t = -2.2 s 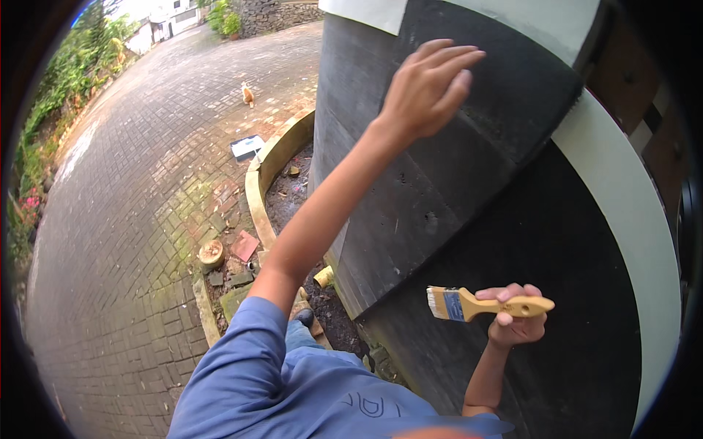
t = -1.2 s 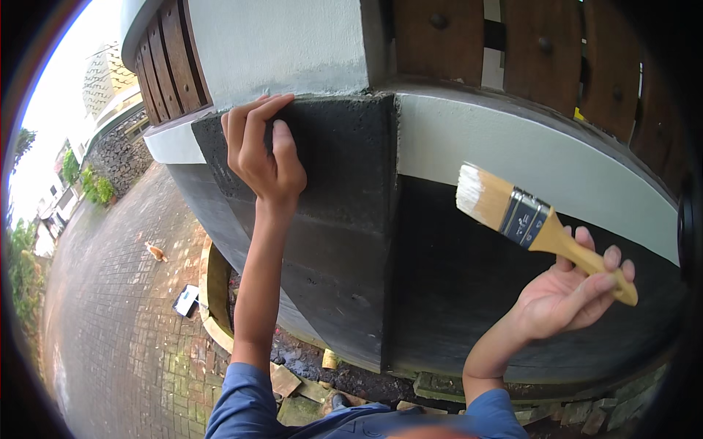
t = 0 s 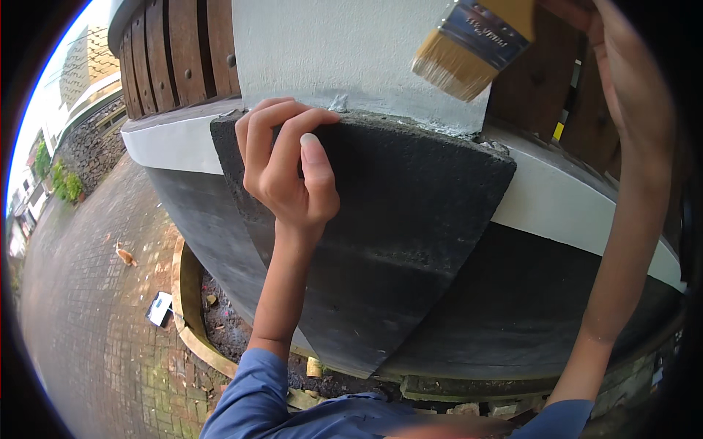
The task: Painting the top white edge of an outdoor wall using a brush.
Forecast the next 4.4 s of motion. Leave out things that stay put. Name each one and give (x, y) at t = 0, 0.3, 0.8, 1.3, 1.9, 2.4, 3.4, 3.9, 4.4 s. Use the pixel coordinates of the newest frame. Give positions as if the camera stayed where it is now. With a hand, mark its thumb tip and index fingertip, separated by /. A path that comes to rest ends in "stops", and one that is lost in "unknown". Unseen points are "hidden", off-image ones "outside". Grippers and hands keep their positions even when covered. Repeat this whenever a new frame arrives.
wooden-handled paintbrush: (494, 22) (481, 36) (475, 50) (497, 64) (502, 119) (482, 87) (427, 55) (392, 83) (434, 55)
left hand: (316, 138)/(326, 115) (327, 134)/(339, 115) (321, 133)/(333, 114) (323, 127)/(336, 112) (329, 120)/(345, 112) (339, 117)/(349, 111) stops

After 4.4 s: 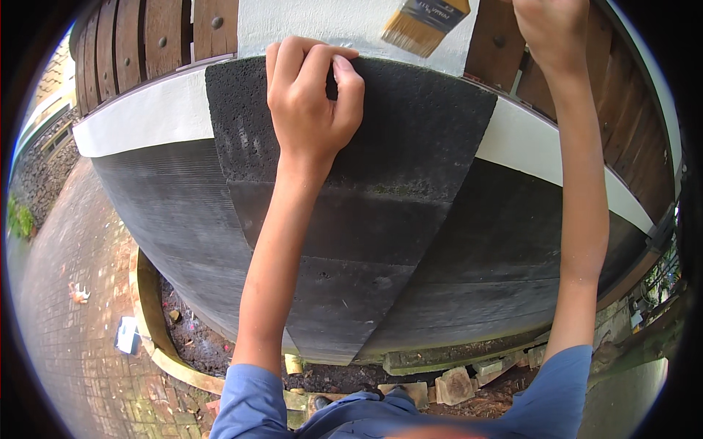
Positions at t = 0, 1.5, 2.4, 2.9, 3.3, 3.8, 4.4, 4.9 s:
wooden-handled paintbrush: (434, 15) outside (249, 36) (262, 26) (241, 25) (252, 18) (271, 10) (305, 10)
left hand: (344, 61)/(350, 59) (293, 89)/(293, 55) (231, 86)/(230, 62) (236, 91)/(231, 60) (238, 97)/(231, 63) stops

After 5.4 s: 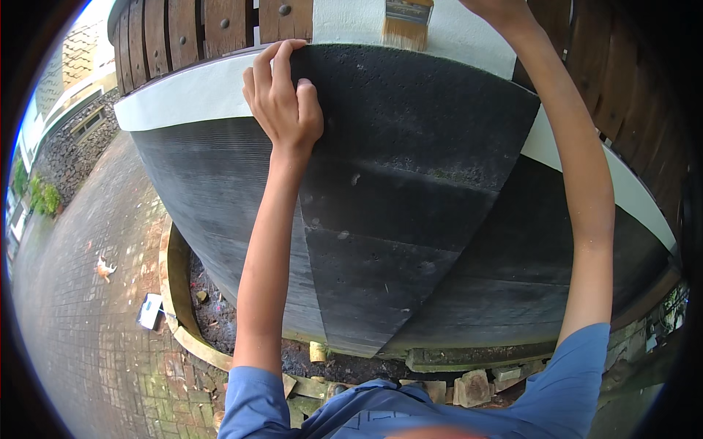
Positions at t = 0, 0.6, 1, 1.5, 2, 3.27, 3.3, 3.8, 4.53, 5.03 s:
wooden-handled paintbrush: (408, 15) (429, 15) (427, 23) (442, 19) (491, 37) (509, 39) (510, 37) (500, 31) (485, 28) (441, 21)
left hand: (299, 85)/(296, 48) (297, 85)/(292, 49) (293, 85)/(292, 48) (295, 80)/(293, 47) (400, 84)/(406, 55) (404, 75)/(403, 54) (406, 74)/(404, 54) (407, 69)/(396, 48) (413, 71)/(404, 49) (397, 88)/(386, 60)

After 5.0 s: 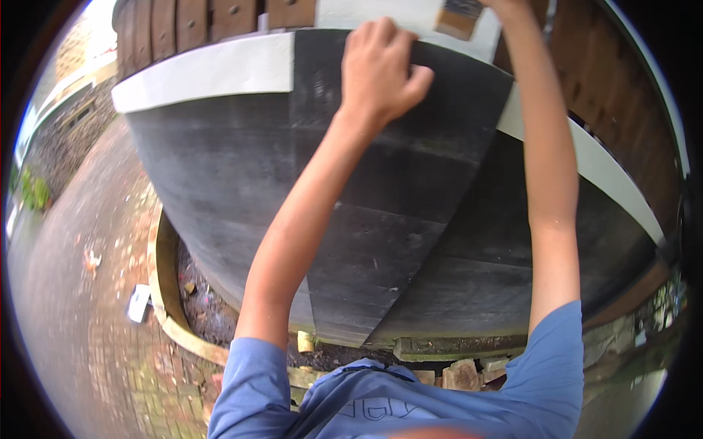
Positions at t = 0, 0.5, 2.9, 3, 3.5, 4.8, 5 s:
wooden-handled paintbrush: (462, 13) (188, 146) (128, 254) (133, 260) (137, 289) (144, 294) (144, 293)
left hand: (419, 66)/(410, 41) (276, 283)/(270, 273) (97, 314)/(100, 314) (99, 305)/(102, 306) (115, 317)/(117, 319) (132, 318)/(134, 319) (132, 318)/(133, 320)

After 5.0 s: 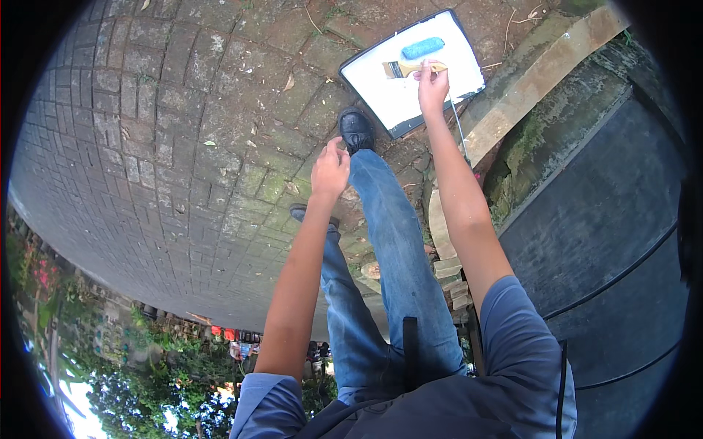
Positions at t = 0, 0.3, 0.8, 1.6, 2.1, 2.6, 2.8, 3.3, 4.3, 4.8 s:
wooden-handled paintbrush: (413, 68) (421, 76) (414, 77) (438, 83) (507, 76) hidden hidden hidden hidden hidden
left hand: (345, 153)/(338, 138) (353, 156)/(346, 141) (351, 163)/(344, 147) (343, 172)/(334, 155) (346, 129)/(332, 92) unknown
right hand: (421, 62)/(424, 62) (434, 74)/(438, 72) (425, 74)/(428, 68) (452, 85)/(458, 82) (591, 112)/(567, 98) unknown

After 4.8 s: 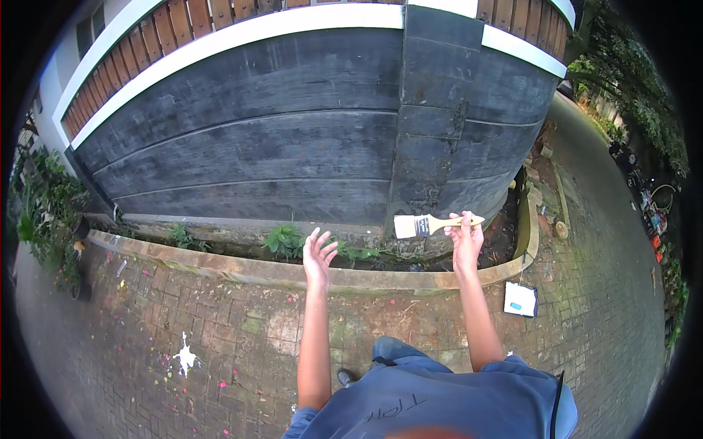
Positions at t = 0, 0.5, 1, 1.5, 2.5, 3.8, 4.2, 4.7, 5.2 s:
wooden-handled paintbrush: (436, 224) (423, 206) (420, 75) (396, 26) (403, 34) (404, 30) (403, 39) (402, 48) (399, 44)
left hand: (306, 237)/(317, 227) (332, 147)/(340, 145) (343, 76)/(348, 74) (373, 39)/(379, 38) outside outside/(359, 6) stops
right hand: (468, 214)/(462, 212) (449, 201)/(444, 201) (430, 81)/(435, 78) (394, 36)/(401, 39) (404, 43)/(412, 48) (396, 39)/(403, 41) (397, 49)/(403, 50) (395, 58)/(401, 59) (396, 54)/(406, 53)

